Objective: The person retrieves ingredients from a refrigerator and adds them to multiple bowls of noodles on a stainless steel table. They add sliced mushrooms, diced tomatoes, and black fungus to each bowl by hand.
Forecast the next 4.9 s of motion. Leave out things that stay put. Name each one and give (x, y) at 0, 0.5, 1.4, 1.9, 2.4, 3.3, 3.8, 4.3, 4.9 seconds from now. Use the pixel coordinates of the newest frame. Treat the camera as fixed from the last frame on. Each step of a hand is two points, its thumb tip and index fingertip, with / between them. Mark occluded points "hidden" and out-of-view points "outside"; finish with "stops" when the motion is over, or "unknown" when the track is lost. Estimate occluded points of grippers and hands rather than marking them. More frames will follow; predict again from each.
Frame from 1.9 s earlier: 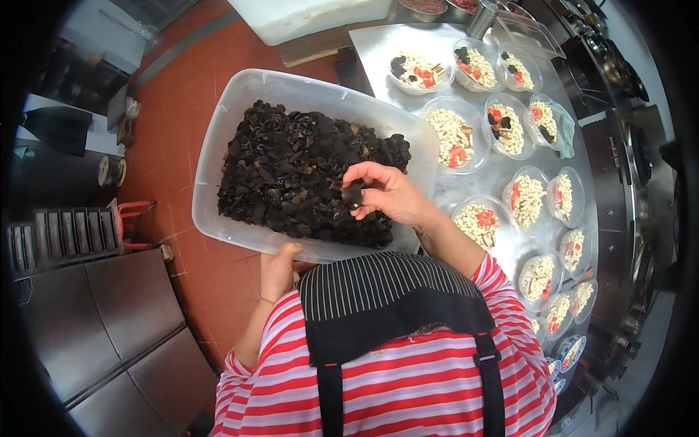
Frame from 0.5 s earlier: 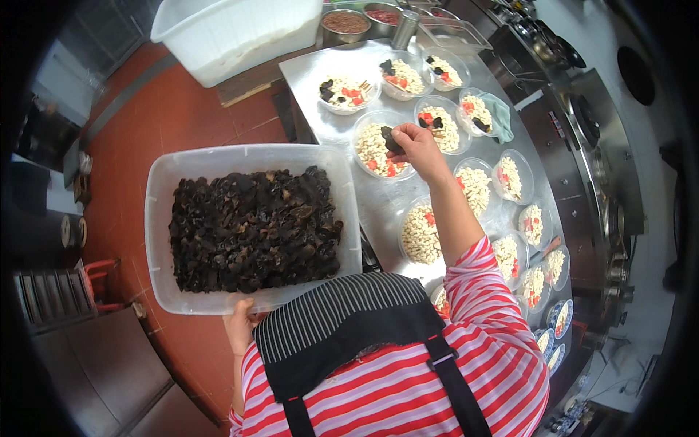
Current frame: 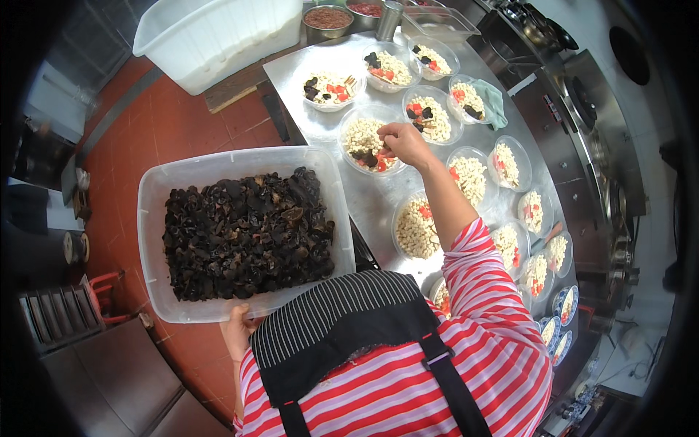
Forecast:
clear plastic tub of black fungus: (247, 235) (246, 235) (261, 257) (270, 259) (281, 253) (279, 256) (287, 252) (282, 252) (289, 247)
pinch of black fungus: hidden hidden (430, 216) (411, 225) stops
pinch of black fungus: hidden hidden hidden hidden hidden (319, 264) (466, 186) stops
left hand: (242, 304)/(240, 301) (242, 307)/(236, 298) (235, 319)/(235, 311) (250, 327)/(247, 321) (266, 325)/(260, 319) (268, 329)/(261, 317) (272, 324)/(264, 314) (273, 325)/(264, 315) (273, 317)/(272, 313)
right hand: (388, 138)/(379, 135) (325, 208)/(319, 206) (435, 223)/(431, 222) (436, 223)/(432, 220) (484, 181)/(481, 180) (335, 281)/(337, 279) (478, 191)/(480, 192) (310, 285)/(306, 280) (527, 152)/(525, 151)

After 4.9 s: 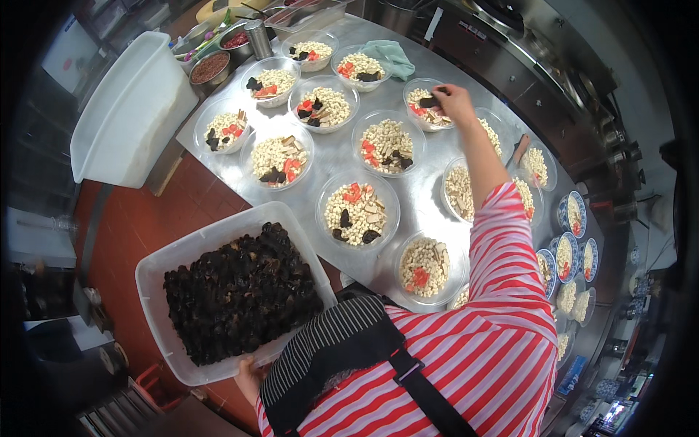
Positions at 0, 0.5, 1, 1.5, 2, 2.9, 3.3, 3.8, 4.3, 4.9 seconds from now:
clear plastic tub of black fungus: (237, 294) (239, 293) (238, 295) (240, 297) (239, 292) (244, 308) (258, 312) (268, 321) stops
pinch of black fungus: (430, 102) (446, 103) (448, 104) (447, 111) stops
pinch of black fungus: hidden hidden hidden hidden hidden (311, 277) (501, 145) (502, 139) (501, 140) (501, 154)
left hand: (246, 356)/(247, 353) (249, 358)/(250, 355) (248, 359)/(250, 357) (249, 361)/(247, 357) (247, 357)/(249, 354) (240, 367)/(243, 364) (256, 371)/(260, 371) (276, 383)/(279, 382) (274, 388)/(284, 383) (272, 384)/(274, 377)
right hand: (432, 91)/(432, 91) (459, 89)/(458, 87) (453, 100)/(455, 96) (458, 97)/(456, 97) (287, 282)/(264, 264) (313, 280)/(308, 275) (511, 145)/(509, 144) (517, 128)/(514, 129) (507, 132)/(505, 134) (492, 173)/(490, 167)

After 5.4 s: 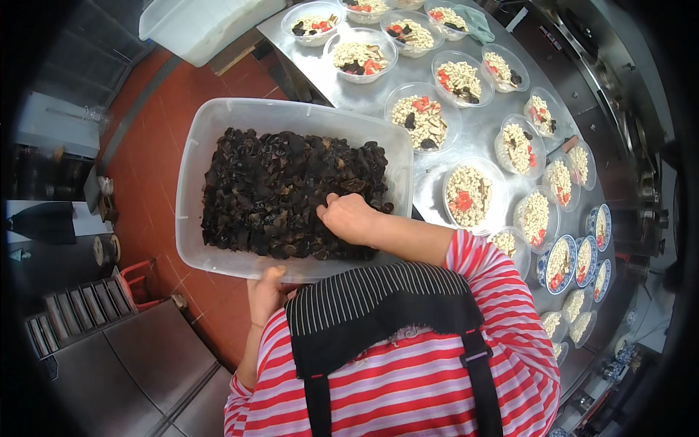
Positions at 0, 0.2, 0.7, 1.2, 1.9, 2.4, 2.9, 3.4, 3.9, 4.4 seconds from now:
clear plastic tub of black fungus: (294, 190) (288, 191) (302, 190) (317, 177) (311, 197) (304, 209) (315, 201) (310, 199) (304, 205) (307, 223)
pinch of black fungus: hidden (325, 209) (378, 184) (523, 130) (528, 138) stops
pinch of black fungus: hidden hidden hidden hidden hidden (369, 215) (493, 181) (489, 184) (486, 177) (486, 177)
left hand: (279, 266)/(277, 255) (274, 268)/(270, 254) (282, 262)/(283, 260) (294, 254)/(286, 241) (294, 272)/(284, 257) (283, 281)/(287, 276) (284, 271)/(282, 263) (282, 269)/(275, 258) (274, 273)/(271, 260) (279, 290)/(281, 280)
right hand: (332, 222)/(333, 212) (333, 210)/(334, 202) (381, 176)/(383, 189) (534, 126)/(528, 131) (350, 239)/(342, 226) (376, 209)/(370, 204) (501, 185)/(501, 184) (498, 187)/(496, 183) (498, 188)/(498, 185) (333, 276)/(331, 269)

